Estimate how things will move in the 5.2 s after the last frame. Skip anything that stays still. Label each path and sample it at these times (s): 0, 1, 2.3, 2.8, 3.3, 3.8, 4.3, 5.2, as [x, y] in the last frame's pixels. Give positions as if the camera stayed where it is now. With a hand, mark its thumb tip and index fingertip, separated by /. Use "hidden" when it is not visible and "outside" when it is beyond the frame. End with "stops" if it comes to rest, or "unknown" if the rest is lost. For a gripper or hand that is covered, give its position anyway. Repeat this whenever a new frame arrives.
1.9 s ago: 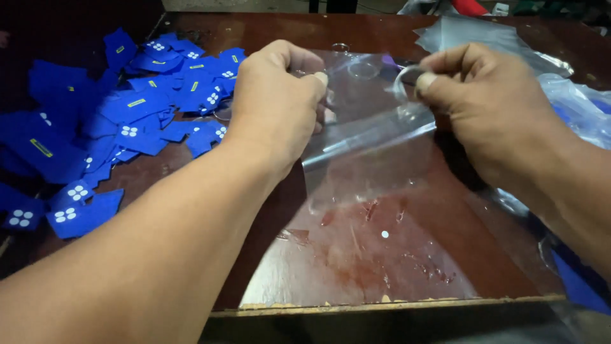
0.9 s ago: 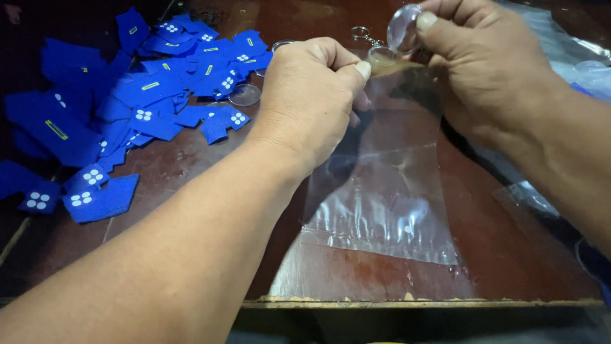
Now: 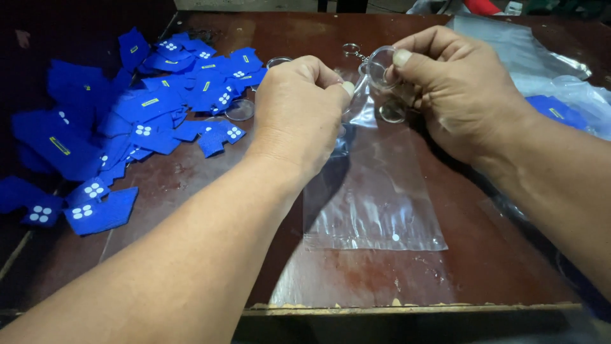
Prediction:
clear plastic bag: [374, 172] [379, 167] [377, 182] [379, 171] [362, 208] [361, 214] [363, 210] [369, 202]
clear round keychain: [384, 68] [378, 70] [371, 91] [350, 111] hidden hidden hidden [402, 61]
left hand: [345, 89]/[341, 104] [339, 83]/[344, 89] [339, 99]/[352, 97] [334, 88]/[343, 82] [355, 120]/[369, 115] [349, 123]/[367, 119] [353, 116]/[368, 113] [356, 112]/[362, 113]
right hand: [390, 57]/[394, 59] [382, 67]/[383, 57] [380, 78]/[374, 70] [417, 38]/[399, 52] [353, 105]/[349, 96] [350, 128]/[349, 118] [367, 122]/[367, 94] [398, 72]/[400, 50]

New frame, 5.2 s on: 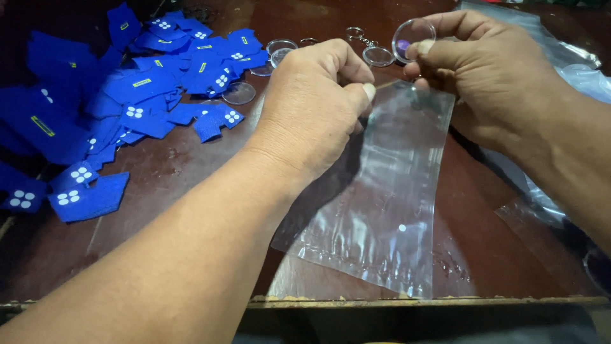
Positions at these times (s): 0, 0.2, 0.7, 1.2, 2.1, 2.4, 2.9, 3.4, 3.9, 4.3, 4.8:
clear plastic bag: [374, 191] [384, 184] [385, 178] [384, 174] [374, 152] [367, 162] [376, 163] [386, 149] [374, 168] [373, 169] [376, 162]
clear round keychain: [413, 41] [417, 37] [406, 32] [399, 29] [408, 17] [405, 20] [407, 22] [402, 29] [395, 35] [392, 38] [400, 34]
left hand: [362, 96]/[370, 96] [365, 91]/[371, 91] [361, 88]/[369, 83] [361, 80]/[365, 81] [350, 71]/[359, 65] [350, 72]/[357, 66] [359, 72]/[366, 65] [364, 84]/[367, 80] [367, 65]/[373, 71] [360, 68]/[365, 77] [360, 65]/[364, 76]
right hand: [407, 54]/[410, 31] [414, 38]/[429, 34] [411, 23]/[417, 29] [396, 21]/[399, 17] [402, 33]/[417, 11] [403, 16]/[407, 12] [410, 22]/[409, 17] [405, 36]/[400, 19] [398, 36]/[399, 31] [396, 40]/[399, 36] [408, 34]/[406, 26]

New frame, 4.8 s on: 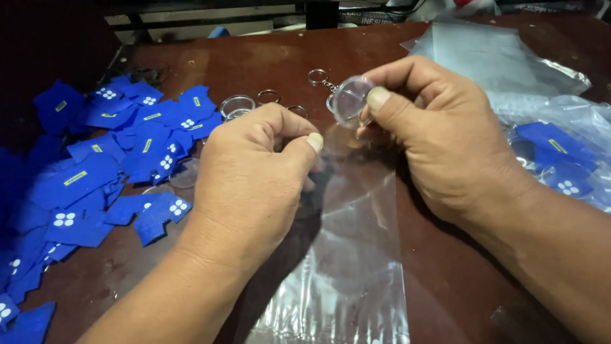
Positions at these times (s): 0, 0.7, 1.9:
clear round keychain: [354, 102] [344, 112] [337, 166]
right hand: [365, 96]/[362, 88] [357, 108]/[351, 102] [354, 105]/[337, 105]

